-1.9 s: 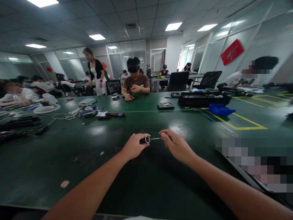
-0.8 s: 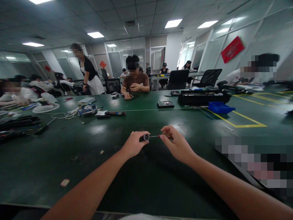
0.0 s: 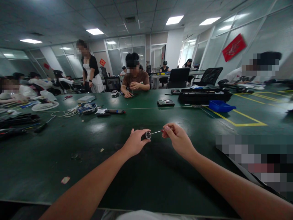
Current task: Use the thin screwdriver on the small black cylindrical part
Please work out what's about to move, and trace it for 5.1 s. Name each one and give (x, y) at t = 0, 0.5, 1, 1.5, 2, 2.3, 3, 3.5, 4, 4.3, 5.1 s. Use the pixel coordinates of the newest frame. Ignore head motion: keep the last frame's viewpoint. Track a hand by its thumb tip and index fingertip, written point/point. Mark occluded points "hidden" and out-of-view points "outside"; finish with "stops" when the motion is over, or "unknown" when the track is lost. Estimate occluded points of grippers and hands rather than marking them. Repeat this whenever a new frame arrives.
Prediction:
right hand: (165, 126)/(163, 129) (165, 128)/(163, 130) (165, 130)/(163, 132) (165, 129)/(164, 130) (164, 130)/(162, 131) (162, 130)/(161, 131) (162, 133)/(161, 132) (165, 130)/(161, 127) (165, 129)/(161, 131) (165, 130)/(162, 132) (168, 124)/(166, 127)

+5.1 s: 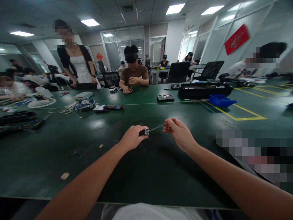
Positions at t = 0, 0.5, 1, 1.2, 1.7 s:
small dark inner insert: hidden (148, 134) (155, 140) (155, 140) hidden
left hand: (147, 137)/(149, 130) (148, 140)/(151, 132) (147, 137)/(149, 129) (149, 136)/(151, 127) (155, 139)/(152, 135)
right hand: (168, 119)/(165, 122) (163, 126)/(161, 127) (164, 125)/(163, 126) (166, 123)/(164, 124) (166, 123)/(164, 124)

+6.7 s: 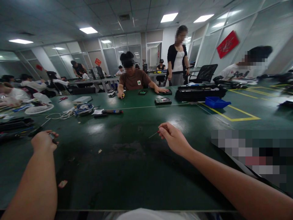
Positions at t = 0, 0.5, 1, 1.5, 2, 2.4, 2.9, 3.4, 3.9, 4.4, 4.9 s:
thin red-handled screwdriver: (157, 133) (157, 132) (158, 132) (158, 132) (161, 130) (162, 126) (159, 130) (158, 132) stops
black cylinder with silver rim: (54, 140) (59, 136) (65, 133) (70, 130) (131, 126) (144, 133) (144, 133) (145, 134) stops
right hand: (161, 128)/(158, 130) (161, 128)/(158, 130) (161, 128)/(158, 130) (160, 128)/(159, 130) (164, 124)/(163, 127) (169, 123)/(166, 122) (163, 128)/(160, 127) (160, 128)/(164, 133) (161, 130)/(158, 132) (162, 127)/(158, 127) (161, 128)/(156, 127)

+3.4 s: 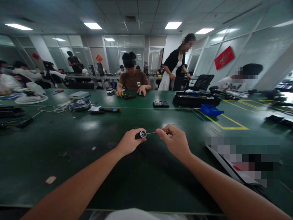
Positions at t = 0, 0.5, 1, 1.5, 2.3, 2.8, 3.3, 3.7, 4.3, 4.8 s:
left hand: (145, 139)/(146, 132) (145, 140)/(147, 134) (146, 142)/(148, 135) (146, 140)/(147, 135) (145, 141)/(147, 135) (146, 141)/(146, 136) (146, 141)/(146, 137) (145, 139)/(145, 135) (146, 140)/(146, 135) (143, 139)/(144, 132)
right hand: (157, 129)/(161, 135) (158, 131)/(155, 133) (159, 128)/(155, 128) (158, 129)/(153, 128) (158, 129)/(154, 126) (158, 129)/(155, 130) (158, 129)/(156, 131) (157, 130)/(155, 129) (159, 130)/(157, 127) (164, 123)/(161, 126)

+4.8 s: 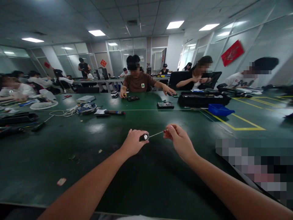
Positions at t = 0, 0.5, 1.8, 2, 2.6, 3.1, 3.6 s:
small dark inner insert: hidden hidden (149, 141) (150, 141) (152, 143) (152, 143) (155, 144)
left hand: (148, 142)/(149, 135) (150, 144)/(151, 136) (149, 146)/(151, 138) (150, 147)/(151, 138) (148, 138)/(147, 132) (152, 140)/(150, 140) (157, 143)/(153, 143)
right hand: (169, 125)/(166, 128) (164, 130)/(162, 131) (163, 132)/(161, 134) (164, 132)/(162, 134) (165, 130)/(164, 132) stops

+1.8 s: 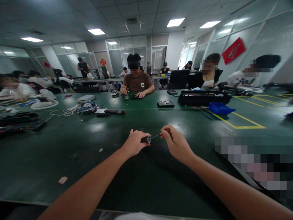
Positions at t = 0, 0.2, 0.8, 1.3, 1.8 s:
black cylinder with silver rim: (146, 140) (146, 140) (143, 133) (146, 138) hidden
small dark inner insert: (149, 140) (150, 140) (153, 142) (153, 142) (155, 142)
left hand: (150, 145)/(151, 137) (150, 146)/(151, 137) (148, 137)/(147, 131) (152, 139)/(150, 139) (157, 141)/(153, 142)

